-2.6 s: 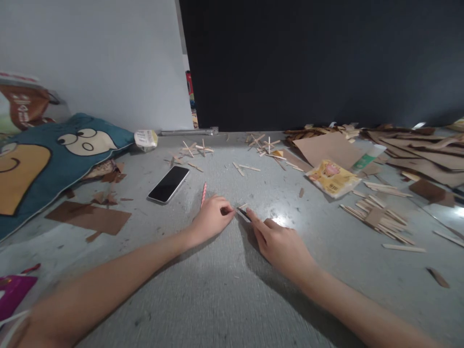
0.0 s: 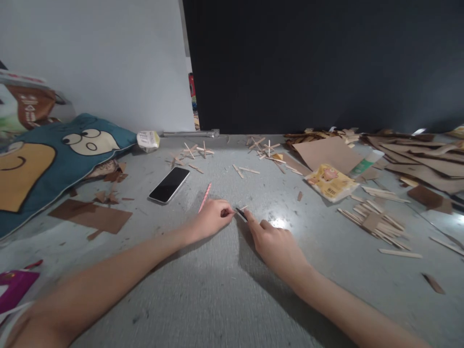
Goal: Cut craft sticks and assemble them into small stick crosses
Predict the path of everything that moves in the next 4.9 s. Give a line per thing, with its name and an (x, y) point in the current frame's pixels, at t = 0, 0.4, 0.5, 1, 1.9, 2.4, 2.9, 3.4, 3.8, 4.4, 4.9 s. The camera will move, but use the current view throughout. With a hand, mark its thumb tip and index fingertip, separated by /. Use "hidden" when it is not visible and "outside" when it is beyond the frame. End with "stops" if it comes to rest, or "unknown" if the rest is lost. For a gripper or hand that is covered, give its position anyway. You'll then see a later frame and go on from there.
yellow and black utility knife: (244, 217) (243, 217) (245, 219) (244, 219) (243, 216) (264, 214) (263, 214) (262, 217) stops
wooden craft stick: (239, 211) (238, 211) (239, 212) (238, 210) (238, 210) (243, 217) (235, 217) (243, 207) (245, 208) (247, 210) (248, 210)
left hand: (233, 214)/(230, 221) (233, 214)/(229, 221) (233, 214)/(229, 221) (233, 215)/(228, 222) (235, 214)/(231, 223) (243, 218)/(239, 222) (254, 216)/(250, 217) (248, 212)/(244, 223) (245, 212)/(246, 226) (246, 214)/(244, 231) (246, 217)/(242, 233)
right hand: (259, 233)/(245, 213) (258, 233)/(245, 213) (259, 234)/(246, 215) (258, 233)/(246, 214) (257, 231)/(245, 213) (254, 213)/(260, 221) (251, 215)/(253, 226) (259, 218)/(246, 209) (259, 219)/(244, 206) (261, 218)/(244, 208) (259, 218)/(242, 210)

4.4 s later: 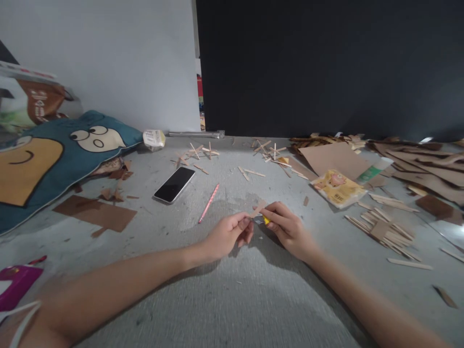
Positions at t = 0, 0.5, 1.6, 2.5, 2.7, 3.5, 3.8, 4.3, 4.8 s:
yellow and black utility knife: (268, 220) (267, 222) (266, 223) (266, 221) (265, 221) (269, 212) (278, 209) (275, 212) (280, 218)
wooden craft stick: (254, 212) (255, 212) (255, 212) (254, 212) (254, 210) (245, 202) (245, 203) (247, 205) (253, 224)
left hand: (253, 216)/(250, 233) (254, 219)/(248, 236) (254, 221)/(249, 237) (255, 219)/(255, 234) (256, 220)/(251, 235) (244, 210)/(244, 227) (245, 211)/(248, 210) (247, 213)/(242, 220) (256, 227)/(252, 236)
right hand: (267, 221)/(251, 210) (266, 221)/(248, 212) (266, 220)/(249, 211) (267, 219)/(250, 210) (266, 219)/(249, 210) (269, 212)/(256, 203) (277, 209)/(264, 202) (274, 213)/(262, 211) (259, 217)/(262, 225)

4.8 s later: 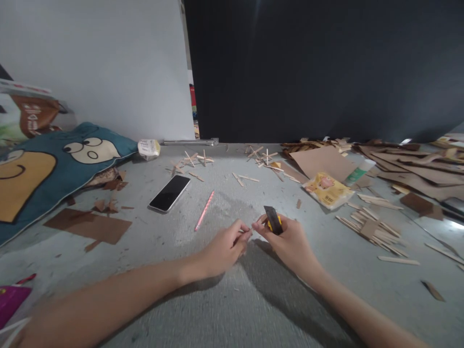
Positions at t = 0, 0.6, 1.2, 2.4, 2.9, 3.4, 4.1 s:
yellow and black utility knife: (274, 222) (278, 225) (272, 234) (263, 239) (263, 239) (261, 241) (264, 261)
wooden craft stick: (249, 230) (241, 224) (243, 222) (243, 212) stops
left hand: (252, 233)/(248, 241) (247, 222)/(240, 230) (252, 225)/(250, 229) (242, 219)/(242, 234) (243, 221)/(241, 237) (241, 227)/(241, 237) (243, 218)/(241, 235)
right hand: (254, 222)/(258, 231) (259, 219)/(262, 230) (251, 224)/(251, 233) (253, 236)/(252, 245) (252, 238)/(250, 245) (249, 239)/(245, 242) (246, 233)/(240, 237)

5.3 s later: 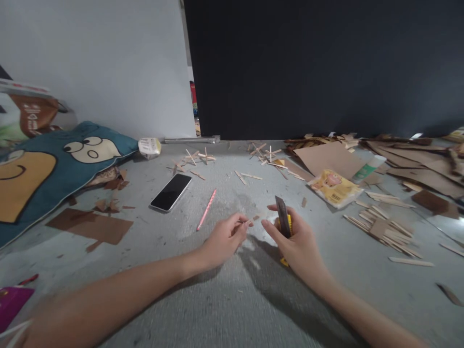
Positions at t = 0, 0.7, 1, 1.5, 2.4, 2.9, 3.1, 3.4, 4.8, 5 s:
yellow and black utility knife: (284, 225) (285, 231) (279, 235) (280, 226) (277, 228) (275, 233) (273, 232) (273, 227) (274, 244) (273, 243)
wooden craft stick: (249, 221) (254, 222) (241, 220) (242, 214) (253, 239) (248, 228) (243, 219) (246, 210) (252, 214) (251, 214)
left hand: (252, 223)/(250, 232) (253, 220)/(252, 223) (252, 220)/(249, 228) (256, 224)/(250, 216) (258, 247)/(263, 226) (265, 230)/(259, 238) (254, 221)/(254, 229) (248, 218)/(243, 229) (249, 223)/(247, 240) (249, 223)/(249, 239)
right hand: (263, 220)/(266, 215) (262, 225)/(268, 237) (259, 231)/(260, 238) (272, 226)/(262, 228) (262, 224)/(260, 226) (258, 223)/(260, 236) (259, 226)/(260, 229) (266, 227)/(265, 231) (260, 230)/(265, 244) (258, 229)/(269, 246)

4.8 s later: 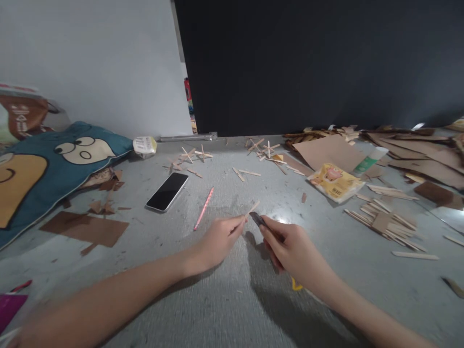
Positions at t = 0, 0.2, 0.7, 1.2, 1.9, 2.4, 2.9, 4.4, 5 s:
yellow and black utility knife: (273, 243) (272, 241) (272, 243) (266, 251) (267, 244) (268, 246) (268, 246) (262, 251) (280, 225)
wooden craft stick: (250, 212) (249, 212) (250, 212) (246, 206) (241, 201) (244, 205) (246, 206) (244, 205) (248, 210)
left hand: (247, 221)/(246, 238) (247, 221)/(247, 238) (247, 222)/(246, 239) (245, 217)/(240, 236) (244, 210)/(247, 210) (246, 212)/(246, 208) (245, 215)/(245, 212) (241, 210)/(242, 212) (246, 217)/(248, 217)
right hand: (258, 228)/(264, 243) (256, 228)/(267, 244) (254, 230)/(262, 244) (250, 227)/(250, 239) (257, 225)/(249, 217) (254, 226)/(249, 232) (253, 227)/(248, 232) (248, 227)/(249, 239) (257, 224)/(259, 219)

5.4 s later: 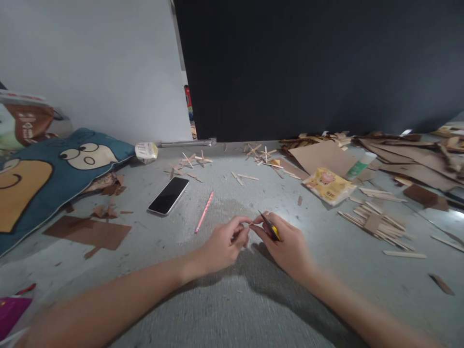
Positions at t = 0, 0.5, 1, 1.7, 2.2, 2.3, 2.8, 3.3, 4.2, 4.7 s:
yellow and black utility knife: (272, 229) (270, 229) (264, 234) (268, 225) (271, 257) (271, 257) (270, 261) (270, 261) (271, 241) (271, 241)
wooden craft stick: (252, 223) (250, 224) (250, 222) (242, 206) (247, 212) (247, 212) (250, 212) (246, 207) (231, 197) (234, 197)
left hand: (250, 229)/(255, 226) (250, 231)/(254, 226) (248, 227)/(251, 222) (243, 219)/(243, 216) (245, 224)/(246, 220) (245, 225)/(246, 221) (245, 224)/(246, 226) (244, 215)/(249, 218) (236, 202)/(234, 209) (240, 203)/(237, 210)
right hand: (254, 225)/(255, 227) (256, 225)/(254, 225) (253, 228)/(250, 227) (260, 224)/(257, 224) (251, 233)/(261, 248) (250, 234)/(260, 248) (250, 235)/(254, 245) (250, 234)/(250, 245) (261, 206)/(261, 200) (250, 177)/(251, 173)

